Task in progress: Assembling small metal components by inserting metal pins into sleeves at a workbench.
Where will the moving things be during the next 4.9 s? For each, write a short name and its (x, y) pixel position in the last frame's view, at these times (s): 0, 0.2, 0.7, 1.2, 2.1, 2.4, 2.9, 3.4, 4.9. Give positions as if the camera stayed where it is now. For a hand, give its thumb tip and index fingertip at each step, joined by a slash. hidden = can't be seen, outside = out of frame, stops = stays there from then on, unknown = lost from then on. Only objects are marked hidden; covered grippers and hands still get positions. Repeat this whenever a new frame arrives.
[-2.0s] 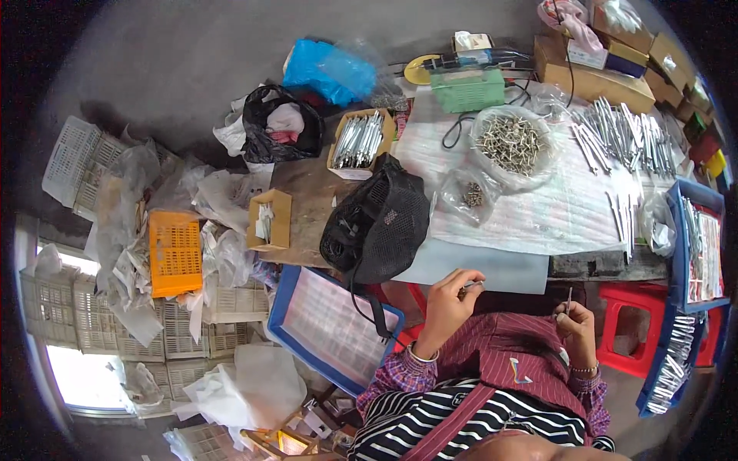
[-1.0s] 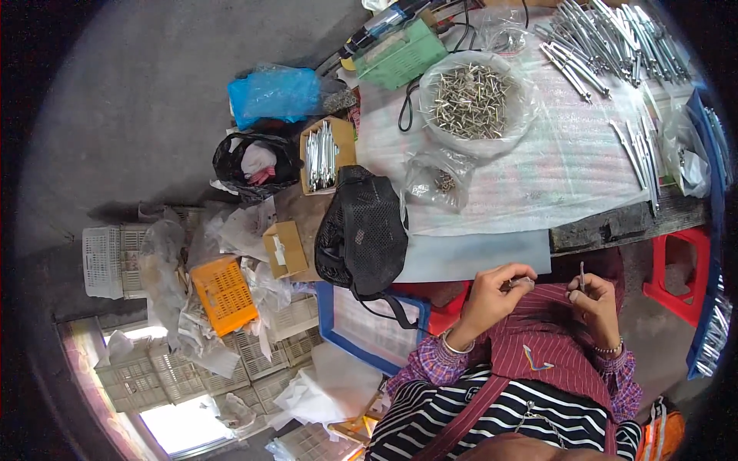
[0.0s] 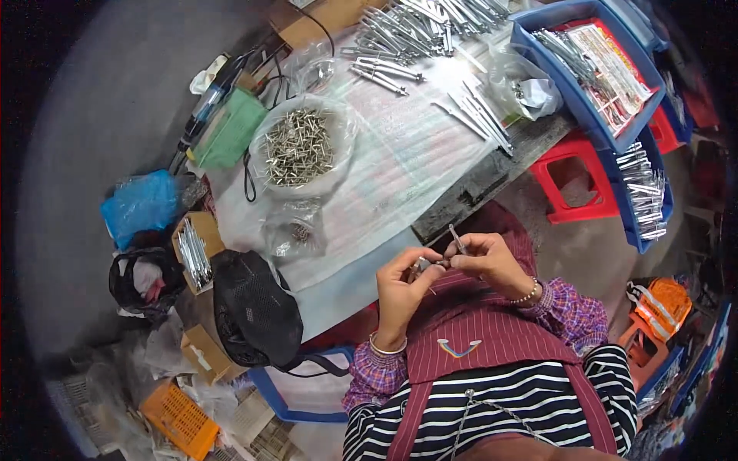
flat chrome compass leg: (460, 245) (462, 246) (463, 247) (462, 247) (463, 243) (462, 242) (457, 253) (460, 262) (455, 273)
chrome compass leg with pivot: (419, 269) (421, 271) (423, 273) (425, 271) (425, 269) (427, 267) (417, 264) (421, 265) (431, 258)
right hand: (454, 261)/(451, 253) (455, 264)/(452, 255) (456, 267)/(451, 256) (454, 268)/(450, 256) (455, 266)/(449, 249) (456, 260)/(446, 248) (463, 248)/(444, 245) (460, 256)/(446, 253) (448, 270)/(434, 264)

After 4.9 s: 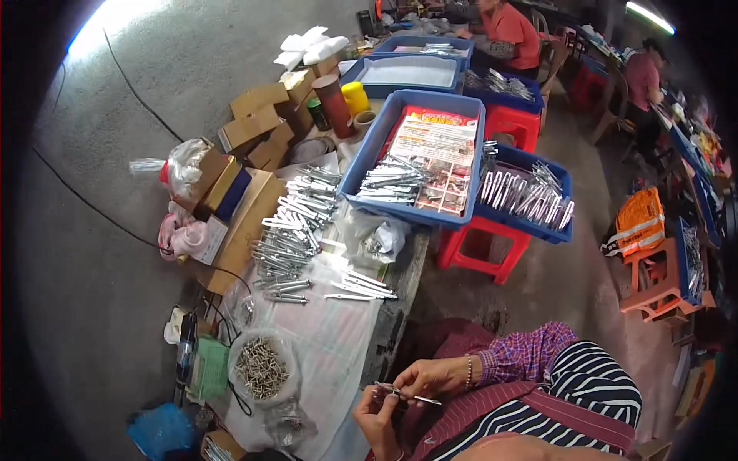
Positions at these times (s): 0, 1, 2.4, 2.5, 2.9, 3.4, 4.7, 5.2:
flat chrome compass leg: (409, 395) (405, 387) (415, 379) stops
left hand: (397, 394)/(393, 390) (391, 386)/(381, 382) (384, 391)/(381, 383) (382, 393)/(380, 387) (391, 389)/(387, 384) (395, 388)/(388, 383) (382, 392)/(377, 387) (394, 390)/(386, 383)
right hand: (401, 397)/(391, 398) (400, 385)/(386, 387) (415, 380)/(408, 379) (412, 380)/(403, 378) (410, 374)/(401, 376) (407, 378)/(398, 378) (409, 384)/(401, 380) (411, 378)/(403, 372)

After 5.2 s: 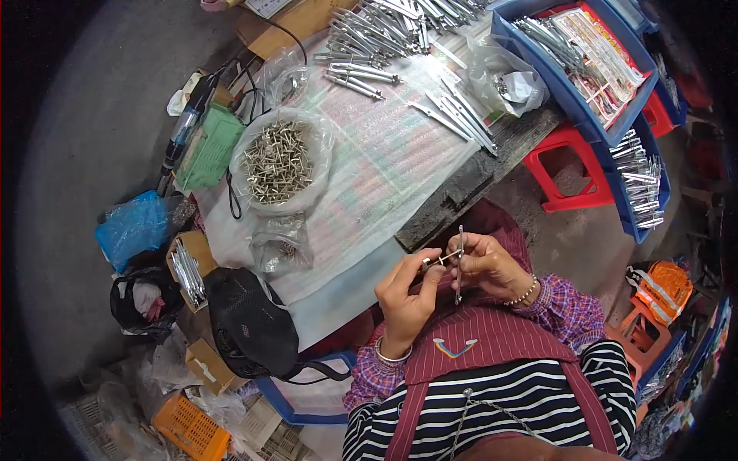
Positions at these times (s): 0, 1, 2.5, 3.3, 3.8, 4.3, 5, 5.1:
flat chrome compass leg: (460, 264) (459, 247) (447, 253) (442, 253) (432, 258) (456, 254) (432, 258) (431, 257)
chrome compass leg with pivot: (423, 269) (418, 266) (438, 255) (433, 251) (423, 250) (441, 292) (424, 262) (423, 261)
threaded pin with thumbwheel: (445, 258) (440, 261) (443, 257) (441, 255) (429, 256) (447, 285) (425, 249) (424, 248)
left hand: (435, 267)/(432, 254) (431, 266)/(430, 254) (438, 264)/(434, 256) (439, 262)/(434, 256) (426, 259)/(422, 247) (441, 282)/(437, 271) (420, 255)/(413, 244) (419, 255)/(414, 243)
right hand: (458, 263)/(451, 249) (457, 260)/(458, 250) (449, 263)/(445, 250) (446, 264)/(444, 256) (441, 268)/(436, 248) (454, 245)/(463, 200) (437, 275)/(428, 265) (436, 275)/(427, 266)

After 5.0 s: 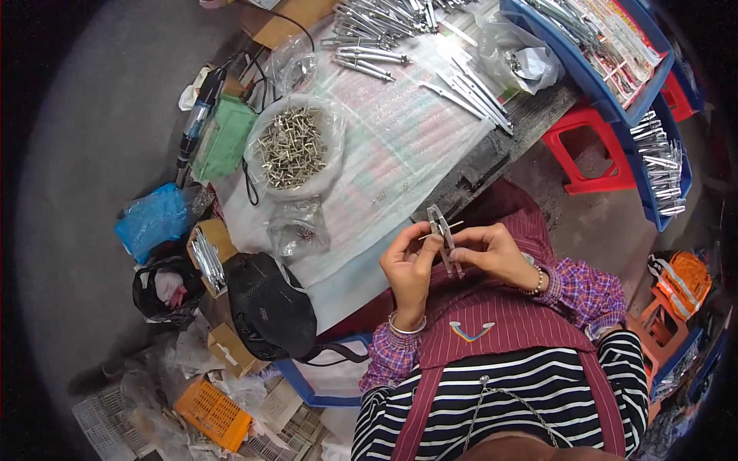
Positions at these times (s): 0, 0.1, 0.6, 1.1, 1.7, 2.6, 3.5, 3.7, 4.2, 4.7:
flat chrome compass leg: (449, 240) (448, 239) (444, 234) (446, 239) (459, 262) (453, 255) (445, 258) (437, 242) (443, 248) (443, 246)
chrome compass leg with pivot: (441, 243) (440, 242) (435, 233) (434, 237) (445, 248) (440, 262) (430, 241) stops
threaded pin with thumbwheel: (442, 230) (441, 229) (440, 229) (439, 234) (445, 254) (441, 254) (434, 243) stops
left hand: (436, 237)/(430, 225) (436, 237)/(430, 225) (435, 236)/(429, 225) (439, 241)/(430, 223) (443, 259)/(443, 244) (441, 256)/(437, 243) (429, 249)/(423, 237) (431, 248)/(424, 236) (437, 249)/(430, 241) (439, 241)/(434, 248)
right hand: (453, 257)/(444, 246) (452, 257)/(444, 247) (451, 260)/(442, 246) (454, 262)/(447, 248) (453, 257)/(462, 184) (460, 262)/(449, 249) (447, 275)/(438, 221) (448, 263)/(442, 222) (449, 262)/(443, 258) (450, 263)/(445, 258)

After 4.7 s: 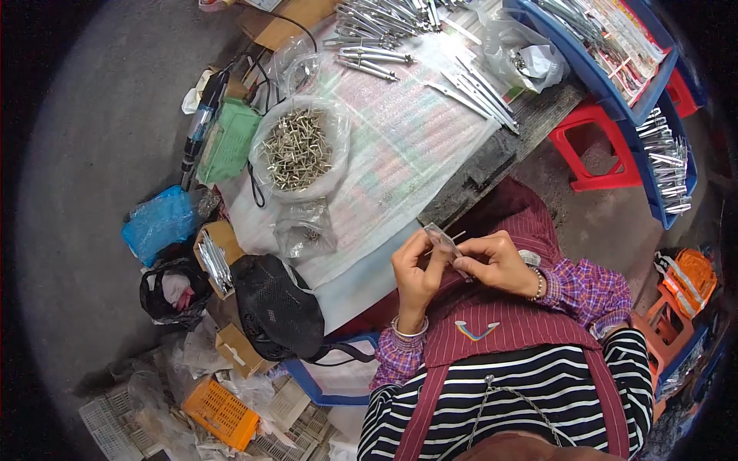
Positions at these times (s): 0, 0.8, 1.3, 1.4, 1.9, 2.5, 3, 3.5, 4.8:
flat chrome compass leg: (450, 245) (453, 244) (456, 242) (485, 213) (419, 177) (436, 165) stops
chrome compass leg with pivot: (436, 242) (439, 238) (446, 243) (424, 256) (408, 265) (426, 271) (461, 272) (464, 261) (447, 239)
threaded pin with thumbwheel: (445, 243) (446, 238) (453, 246) (444, 248) (401, 256) (423, 262) (462, 264) (466, 254) (450, 238)
left hand: (446, 241)/(441, 248) (446, 243)/(444, 235) (441, 252)/(436, 239) (412, 249)/(405, 239) (399, 258)/(390, 249) (420, 267)/(416, 253) (458, 265)/(456, 250) (462, 257)/(460, 243) (444, 241)/(437, 236)
right hand: (457, 263)/(452, 257) (459, 262)/(454, 254) (469, 244)/(465, 235) (495, 215)/(490, 206) (438, 174)/(426, 166) outside/(250, 440) outside/(350, 450) outside (459, 240)/(459, 233)

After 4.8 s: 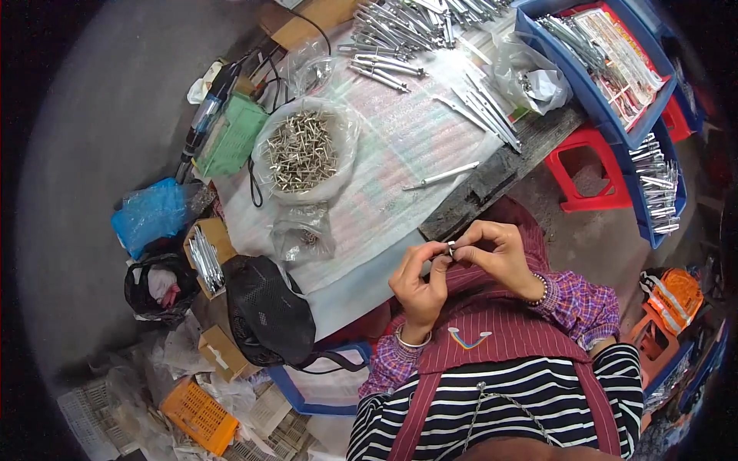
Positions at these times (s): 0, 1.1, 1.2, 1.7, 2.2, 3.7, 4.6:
chrome compass leg with pivot: (447, 250) (437, 254) (437, 256) (433, 253) (442, 227) (410, 241) (435, 262)
threaded pin with thumbwheel: (451, 249) (444, 251) (444, 253) (440, 249) (449, 232) hidden (431, 255)
flat chrome compass leg: (461, 113) (461, 113) (461, 113) (468, 114) (473, 114) (486, 225) (485, 241)
left hand: (445, 252)/(438, 247) (438, 258)/(433, 252) (438, 258)/(432, 253) (433, 257)/(430, 249) (442, 239)/(436, 228) (407, 248)/(406, 239) (432, 257)/(431, 249)
right hand: (460, 252)/(460, 245) (464, 220)/(460, 198) (464, 169)/(455, 145) (455, 109)/(445, 97) (479, 120)/(459, 105) (509, 211)/(512, 208) (476, 254)/(471, 243)

